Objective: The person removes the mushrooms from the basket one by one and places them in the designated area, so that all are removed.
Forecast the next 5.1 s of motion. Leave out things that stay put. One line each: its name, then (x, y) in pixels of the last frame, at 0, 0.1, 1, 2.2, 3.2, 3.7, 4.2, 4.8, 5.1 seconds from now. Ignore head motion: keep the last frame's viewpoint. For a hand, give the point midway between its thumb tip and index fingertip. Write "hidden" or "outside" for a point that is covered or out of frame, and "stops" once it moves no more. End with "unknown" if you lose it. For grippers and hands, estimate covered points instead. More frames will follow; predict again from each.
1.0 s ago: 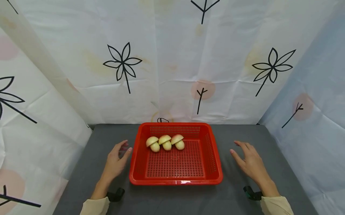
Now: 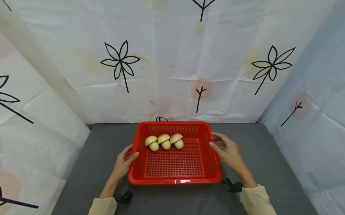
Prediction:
pale yellow toy mushroom with pinkish cap: (177, 141) (177, 141) (177, 141) (177, 143) (182, 136) (197, 132) (223, 131) (231, 140) (231, 145)
right hand: (210, 139) (206, 138) (178, 134) (175, 145) (179, 137) (194, 132) (221, 131) (230, 140) (230, 145)

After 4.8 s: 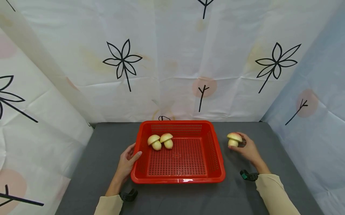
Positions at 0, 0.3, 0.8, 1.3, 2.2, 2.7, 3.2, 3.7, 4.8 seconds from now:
right hand: (233, 140) (233, 145) (233, 144) (234, 143) (220, 129) (190, 132) (172, 135) (165, 139) (166, 144)

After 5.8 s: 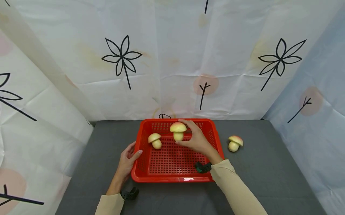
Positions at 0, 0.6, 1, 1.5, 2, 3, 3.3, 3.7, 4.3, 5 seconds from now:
pale yellow toy mushroom with red-tipped cap: (178, 131) (196, 127) (213, 127) (233, 129) (249, 133) (251, 144) (251, 144) (249, 143) stops
right hand: (176, 132) (194, 129) (212, 128) (233, 130) (249, 134) (251, 146) (251, 146) (253, 144) (254, 138) (242, 129)

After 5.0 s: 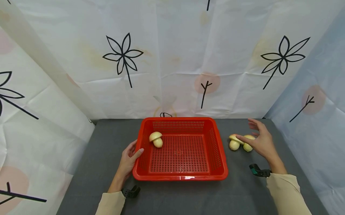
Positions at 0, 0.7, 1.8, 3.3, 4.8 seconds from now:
right hand: (243, 128) (213, 126) (172, 132) (154, 139) (156, 139)

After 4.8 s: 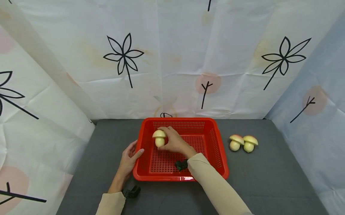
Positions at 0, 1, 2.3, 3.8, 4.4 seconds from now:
pale yellow toy mushroom: (160, 138) (176, 130) (226, 128) (267, 140) (265, 145)
right hand: (157, 139) (173, 133) (224, 129) (266, 140) (264, 146)

